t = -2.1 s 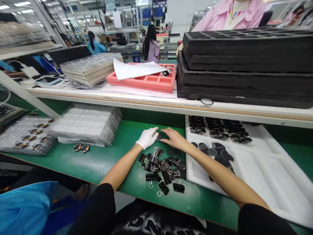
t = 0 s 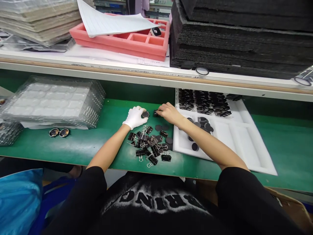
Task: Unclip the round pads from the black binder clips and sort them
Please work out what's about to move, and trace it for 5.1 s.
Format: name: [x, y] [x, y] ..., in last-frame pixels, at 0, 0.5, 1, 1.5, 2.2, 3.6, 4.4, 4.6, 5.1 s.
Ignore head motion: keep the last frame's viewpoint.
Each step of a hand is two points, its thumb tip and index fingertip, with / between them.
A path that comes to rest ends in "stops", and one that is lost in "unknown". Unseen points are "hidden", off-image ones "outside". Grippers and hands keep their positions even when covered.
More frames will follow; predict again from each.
black binder clip: [156, 113] [156, 115] [155, 116] [153, 116] hidden [141, 114] [141, 117] [143, 117] [144, 117]
left hand: [146, 118]/[145, 112] [148, 119]/[147, 108] [149, 118]/[147, 106] [152, 118]/[149, 106] [150, 120]/[149, 112] [143, 117]/[143, 110] [143, 120]/[143, 114] [145, 121]/[144, 114] [146, 121]/[147, 114]
right hand: [160, 113]/[158, 115] [158, 99]/[157, 98] [159, 99]/[160, 99] [159, 100]/[160, 100] [150, 136]/[146, 130] [156, 108]/[161, 113] [155, 101]/[156, 101] stops

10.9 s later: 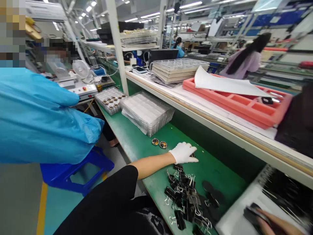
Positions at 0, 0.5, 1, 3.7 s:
round black pad: hidden [205, 161] [193, 156] [195, 154]
left hand: [197, 161]/[193, 150] [195, 161]/[201, 148] [195, 161]/[202, 150] unknown

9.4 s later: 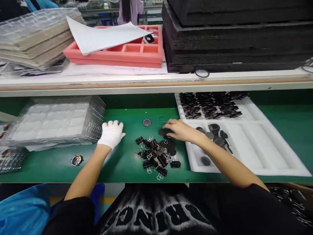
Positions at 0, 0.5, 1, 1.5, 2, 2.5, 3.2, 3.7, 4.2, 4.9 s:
round watch case: [147, 123] [147, 122] [148, 123] [150, 121] [151, 121] [151, 120] [150, 120] [153, 121] [157, 121] [154, 119]
round black pad: [147, 122] [147, 121] [149, 122] [150, 121] [151, 120] [151, 120] [151, 119] [153, 120] [157, 120] [154, 118]
black binder clip: hidden [162, 121] [156, 120] [157, 121] [156, 121] [153, 117] [146, 120] [148, 122] [152, 122] [149, 119]
left hand: [125, 132]/[123, 125] [150, 124]/[148, 115] [149, 125]/[150, 114] [150, 125]/[151, 113] [152, 124]/[153, 113] [153, 123]/[157, 118] [150, 123]/[148, 115] [152, 124]/[149, 118] [156, 125]/[153, 119] [152, 114]/[150, 118]
right hand: [167, 134]/[164, 129] [164, 121]/[160, 123] [157, 106]/[154, 102] [158, 105]/[159, 102] [158, 103]/[157, 102] [156, 135]/[150, 133] [163, 117]/[164, 122] [157, 103]/[157, 102] [164, 104]/[161, 104] [163, 101]/[156, 106]

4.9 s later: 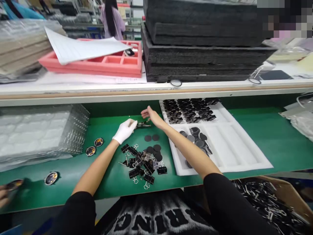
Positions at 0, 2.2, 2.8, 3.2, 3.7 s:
round watch case: [99, 142] [110, 136] [135, 129] [137, 130] [138, 132]
round black pad: hidden hidden [144, 126] [138, 129] [139, 131]
left hand: [138, 121]/[137, 124] [116, 138]/[109, 136] [135, 133]/[135, 123] [136, 133]/[136, 123] [135, 134]/[138, 124]
right hand: [148, 108]/[142, 113] [188, 129]/[182, 125] [145, 126]/[142, 126] [138, 129]/[140, 124] [139, 134]/[137, 131]

